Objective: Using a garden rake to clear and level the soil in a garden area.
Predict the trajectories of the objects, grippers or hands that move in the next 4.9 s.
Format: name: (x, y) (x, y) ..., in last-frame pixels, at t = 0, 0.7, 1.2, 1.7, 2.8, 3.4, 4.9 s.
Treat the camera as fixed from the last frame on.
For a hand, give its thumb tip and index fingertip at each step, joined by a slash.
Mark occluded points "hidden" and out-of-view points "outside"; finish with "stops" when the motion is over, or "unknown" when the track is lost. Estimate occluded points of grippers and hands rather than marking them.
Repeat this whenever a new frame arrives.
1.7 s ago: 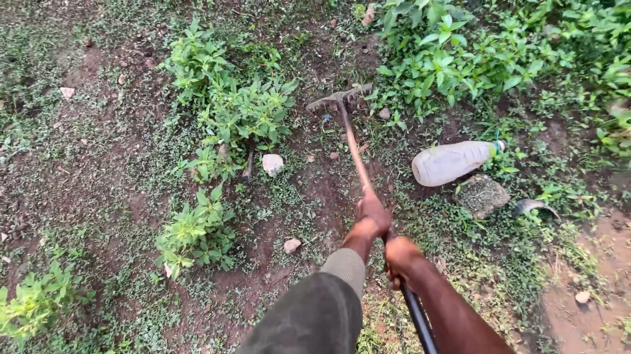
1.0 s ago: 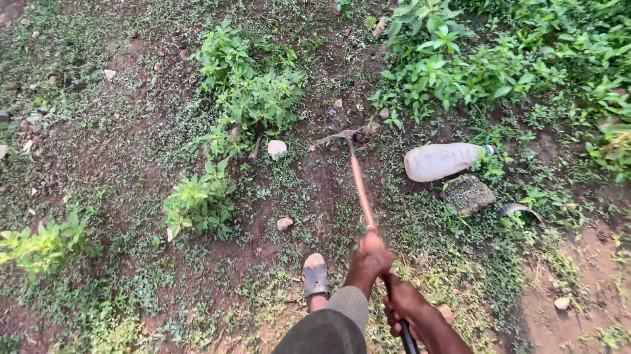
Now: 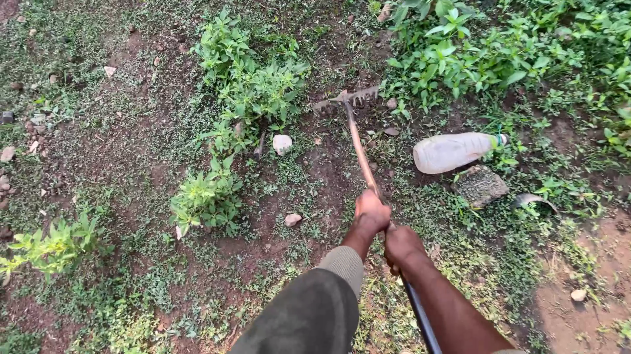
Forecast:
long-handled garden rake: (368, 175) (359, 210) (382, 277) (387, 307) (401, 277) (449, 327) outside
left hand: (386, 209)/(375, 198) (382, 256)/(371, 243) (416, 347)/(399, 321) outside/(392, 343) (425, 338)/(415, 317) outside outside
right hand: (387, 227)/(386, 251) (385, 275)/(382, 304) outside unknown

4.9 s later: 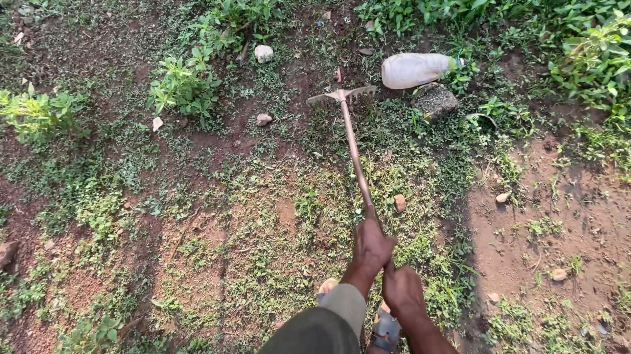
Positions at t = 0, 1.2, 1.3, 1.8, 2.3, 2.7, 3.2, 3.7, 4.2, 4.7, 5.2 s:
long-handled garden rake: (364, 189) (371, 231) (375, 247) (395, 317) (399, 303) (391, 235) (393, 238) (401, 270) outside outside (399, 305)
left hand: (392, 239)/(366, 207) (401, 291)/(386, 269) (407, 308)/(389, 281) outside outside/(409, 339) (419, 282)/(401, 262) (420, 292)/(403, 267) (429, 336)/(414, 308) outside outside outside/(411, 342)
right hand: (388, 255)/(390, 289) (404, 306)/(403, 339) (409, 322)/outside outside outside (417, 296)/(421, 331) (423, 312)/(425, 353) (433, 352)/outside outside outside outside

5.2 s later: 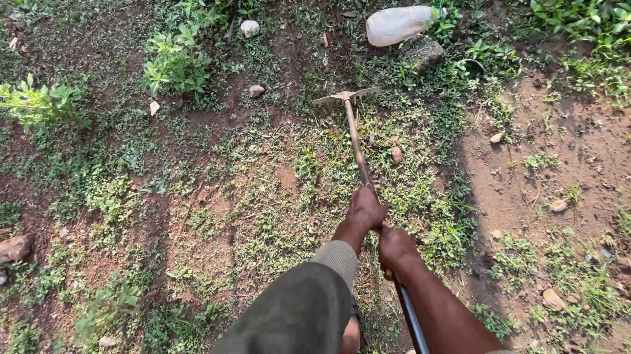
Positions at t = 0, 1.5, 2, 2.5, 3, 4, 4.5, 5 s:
long-handled garden rake: (364, 171) (403, 337) outside (392, 297) (391, 289) outside outside (382, 296)
left hand: (384, 210)/(377, 203) outside outside outside/(394, 309) (418, 332)/(404, 313) outside outside (410, 334)/(399, 319)
right hand: (384, 226)/(379, 253) outside outside outside outside outside outside outside

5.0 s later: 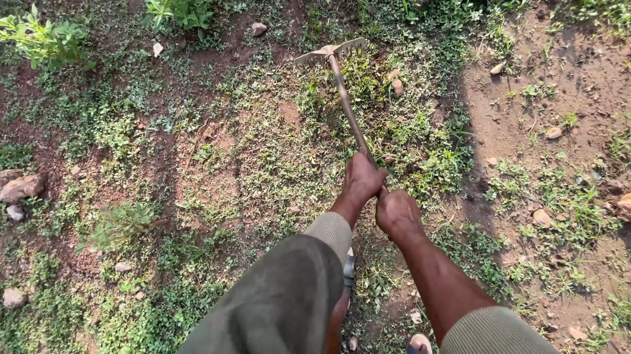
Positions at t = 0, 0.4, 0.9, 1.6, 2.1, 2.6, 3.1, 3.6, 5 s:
long-handled garden rake: (361, 144) (353, 151) (354, 183) (390, 292) (389, 270) (418, 263) (413, 297) (400, 236) (385, 336)
left hand: (384, 175)/(375, 169) (374, 183)/(363, 174) (383, 219)/(372, 211) outside/(408, 332) (424, 328)/(410, 310) (448, 312)/(431, 297) outside/(420, 336) (423, 281)/(414, 266) outside
right hand: (380, 188)/(384, 216) (368, 198)/(368, 227) (380, 235)/(380, 264) outside (419, 342)/outside (446, 326)/outside outside (422, 305)/(419, 321) outside

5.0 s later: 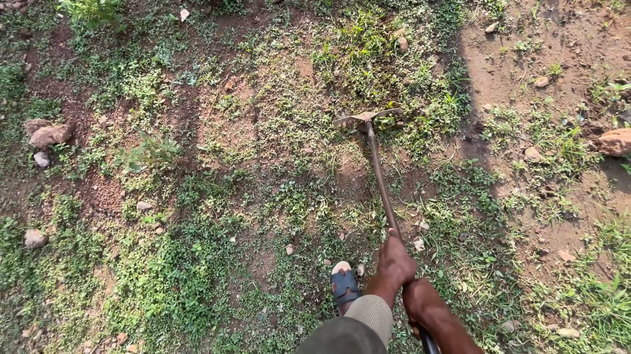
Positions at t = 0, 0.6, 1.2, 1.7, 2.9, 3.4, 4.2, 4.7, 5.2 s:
long-handled garden rake: (387, 206) (405, 274) (395, 266) (346, 237) (396, 292) (405, 340) (348, 330) outside outside
left hand: (410, 262)/(400, 247) outside/(428, 329) (438, 324)/(410, 294) (386, 270)/(367, 261) (465, 353)/(437, 337) outside outside outside outside
right hand: (407, 286)/(406, 306) outside outside (384, 303)/(389, 317) outside unknown

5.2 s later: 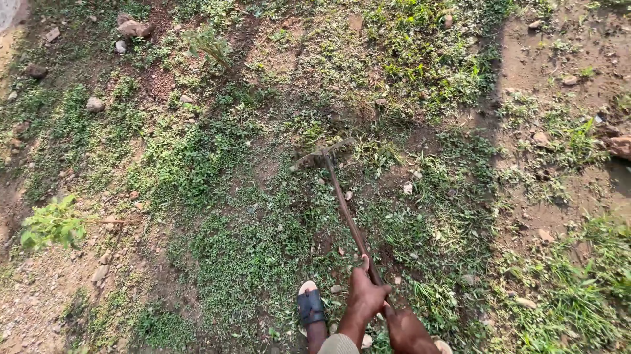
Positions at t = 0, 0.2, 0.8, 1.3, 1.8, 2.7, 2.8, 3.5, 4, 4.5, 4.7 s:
long-handled garden rake: (357, 236) (382, 258) (436, 214) (445, 239) (446, 218) (461, 230) (459, 232) (457, 264) (484, 240) (469, 245) (474, 251)
left hand: (389, 287)/(375, 273) (432, 324)/(403, 293) (464, 254)/(444, 234) (461, 275)/(453, 267) (476, 270)/(444, 233) (479, 275)/(469, 263) (481, 281)/(470, 269) (513, 343)/(473, 297) (503, 276)/(486, 260) (497, 296)/(481, 274) (499, 298)/(482, 276)
right hand: (387, 305)/(390, 318) (425, 338)/(428, 346) (466, 271)/(469, 291) (477, 318)/(476, 348) (472, 318)/(477, 339) (494, 308)/(498, 343) (491, 318)/outside outside (520, 308)/(524, 333) (492, 308)/(493, 336) (498, 310)/(495, 346)

